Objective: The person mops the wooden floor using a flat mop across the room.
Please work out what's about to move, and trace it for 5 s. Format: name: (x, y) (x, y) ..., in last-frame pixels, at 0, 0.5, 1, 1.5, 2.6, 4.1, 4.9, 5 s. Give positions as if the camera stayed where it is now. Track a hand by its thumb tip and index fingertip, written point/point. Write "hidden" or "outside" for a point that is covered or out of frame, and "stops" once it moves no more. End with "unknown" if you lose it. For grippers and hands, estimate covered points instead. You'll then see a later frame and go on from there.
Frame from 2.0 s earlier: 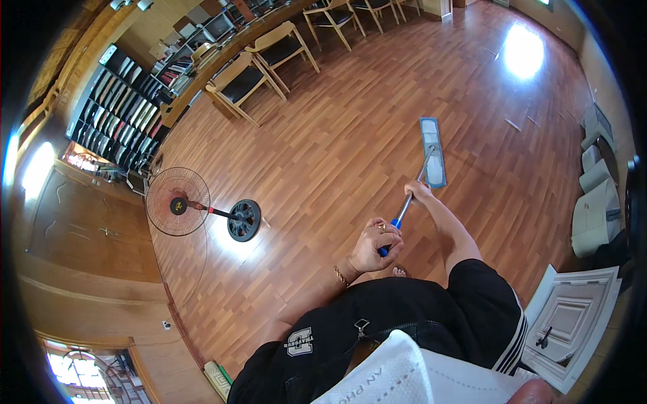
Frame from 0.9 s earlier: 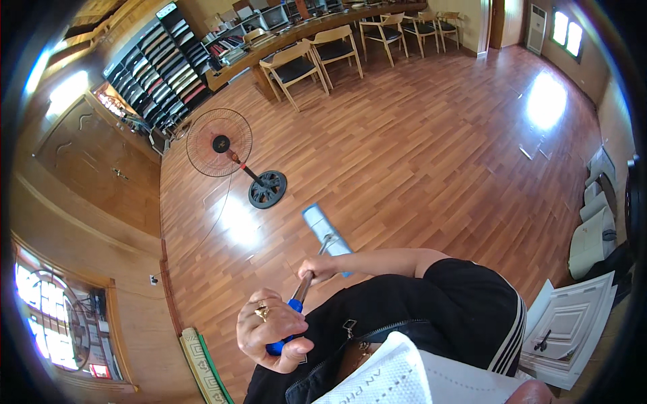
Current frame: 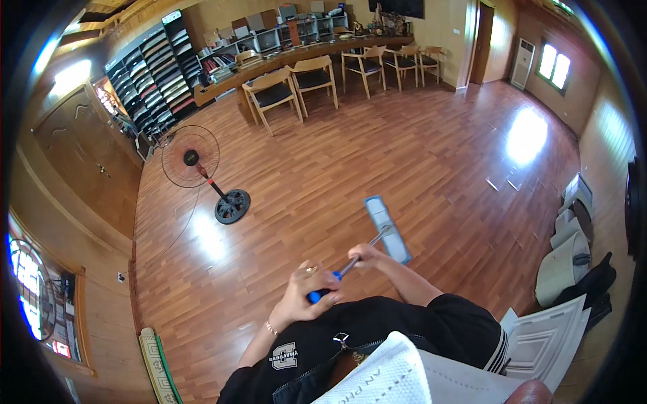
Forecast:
flat mop with blue head and blue-grip metal handle: (386, 230) (471, 254) (477, 325) (429, 313) (317, 278) outside (212, 365) (220, 341)
left hand: (341, 299)/(334, 291) (429, 290)/(426, 286) (418, 322)/(414, 320) (376, 345)/(366, 343) (395, 300)/(387, 291) (252, 397)/(253, 397) (288, 330)/(285, 330) (304, 315)/(299, 313)
right hand: (351, 264)/(353, 261) (429, 270)/(432, 271) (435, 312)/(437, 315) (399, 309)/(404, 309) (460, 356)/(460, 308) (210, 391)/(224, 393) (307, 350)/(302, 341) (339, 336)/(328, 313)

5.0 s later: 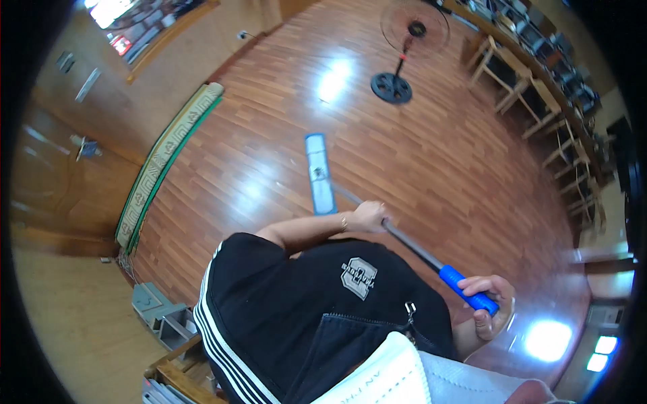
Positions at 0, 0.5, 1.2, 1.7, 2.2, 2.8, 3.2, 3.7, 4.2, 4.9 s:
flat mop with blue head and blue-grip metal handle: (319, 174) (405, 183) (244, 147) (169, 225) (179, 253) (283, 196) (394, 217) (405, 216) (453, 283) (427, 382)
left hand: (382, 229)/(381, 223) (444, 263)/(444, 258) (314, 191)/(311, 185) (233, 228)/(232, 225) (251, 222)/(244, 228) (338, 214)/(333, 206) (311, 204)/(315, 185) (181, 232)/(194, 222) (337, 263)/(344, 241) (409, 351)/(416, 356)
right hand: (478, 313)/(476, 285) (487, 357)/(489, 344) (356, 234)/(356, 233) (262, 234)/(264, 234) (281, 207)/(278, 206) (381, 320)/(353, 271) (275, 244)/(281, 220) (290, 221)/(303, 218) (372, 237)/(379, 242) (409, 327)/(401, 337)

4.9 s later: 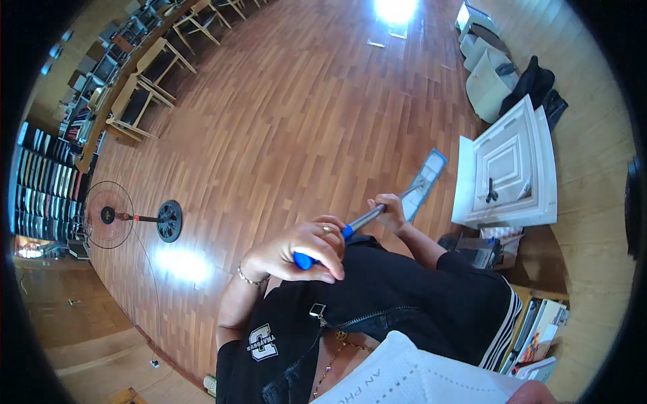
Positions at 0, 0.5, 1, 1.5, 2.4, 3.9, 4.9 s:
flat mop with blue head and blue-grip metal handle: (423, 184) (403, 122) (298, 112) (197, 184) (189, 229) (165, 282) (182, 153)
left hand: (335, 284)/(339, 278) (372, 195)/(375, 191) (306, 157)/(308, 147) (277, 188)/(263, 175) (269, 204)/(263, 203) (213, 267)/(211, 268) (248, 169)/(245, 169)
right hand: (369, 201)/(382, 208) (369, 155)/(380, 157) (305, 161)/(307, 154) (250, 175)/(236, 168) (218, 223)/(224, 192) (190, 278)/(190, 269) (206, 151)/(221, 150)

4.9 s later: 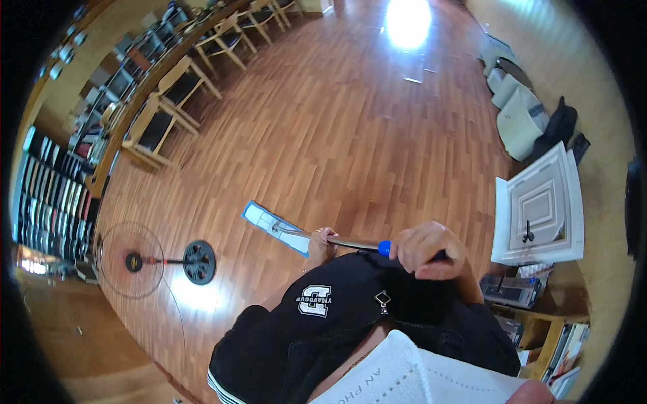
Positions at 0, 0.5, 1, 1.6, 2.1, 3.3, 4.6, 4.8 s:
flat mop with blue head and blue-grip metal handle: (277, 227) (359, 179) (425, 212) (334, 158) (235, 176) (232, 164) (441, 132) (449, 107)
left hand: (338, 237)/(333, 236) (410, 247)/(408, 243) (447, 274)/(448, 270) (384, 207)/(384, 205) (291, 197)/(286, 197) (283, 186)/(278, 185) (448, 197)/(460, 184) (411, 193)/(414, 177)
right hand: (416, 278)/(426, 274) (461, 338)/(476, 318) (454, 374)/(473, 349) (388, 289)/(394, 263) (289, 230)/(287, 222) (284, 207)/(285, 206) (512, 211)/(512, 222) (486, 161)/(489, 172)

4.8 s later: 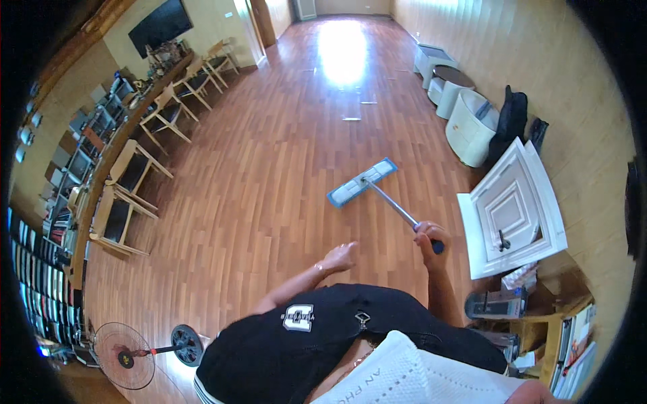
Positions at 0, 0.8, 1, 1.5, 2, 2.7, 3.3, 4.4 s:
flat mop with blue head and blue-grip metal handle: (363, 181) (334, 199) (309, 279) (321, 293) (363, 248) (428, 197) (435, 295) (390, 205)
left hand: (355, 264)/(356, 245) (283, 294)/(269, 269) (240, 346)/(212, 301) (208, 385)/(202, 373) (281, 361)/(266, 341) (378, 281)/(378, 272) (322, 368)/(313, 353) (358, 276)/(354, 285)
right hand: (418, 233)/(424, 243) (291, 241)/(303, 242) (237, 322)/(243, 303) (275, 307)/(284, 305) (308, 278)/(319, 280) (382, 232)/(388, 232) (365, 294)/(373, 300) (342, 243)/(350, 234)

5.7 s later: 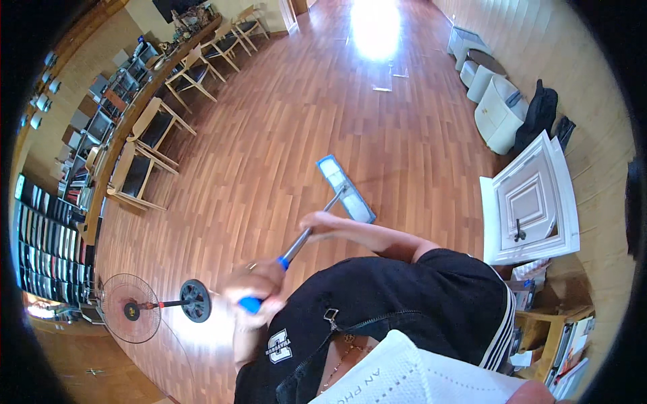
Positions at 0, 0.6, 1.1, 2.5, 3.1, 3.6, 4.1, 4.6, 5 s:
flat mop with blue head and blue-grip metal handle: (345, 188) (361, 126) (339, 171) (234, 372) (238, 387) (231, 314) (248, 272) (217, 349) (231, 395)
left hand: (287, 303)/(271, 299) (379, 167)/(375, 160) (414, 190)/(409, 179) (276, 334)/(272, 339) (267, 336)/(266, 337) (315, 261)/(308, 262) (346, 238)/(346, 236) (279, 297)/(275, 296) (272, 345)/(271, 347)
right hand: (305, 240)/(304, 233) (369, 186)/(368, 163) (420, 176)/(422, 163) (266, 349)/(271, 343) (252, 340)/(257, 338) (315, 324)/(321, 301) (415, 278)/(413, 257) (289, 306)/(292, 300) (269, 354)/(270, 350)

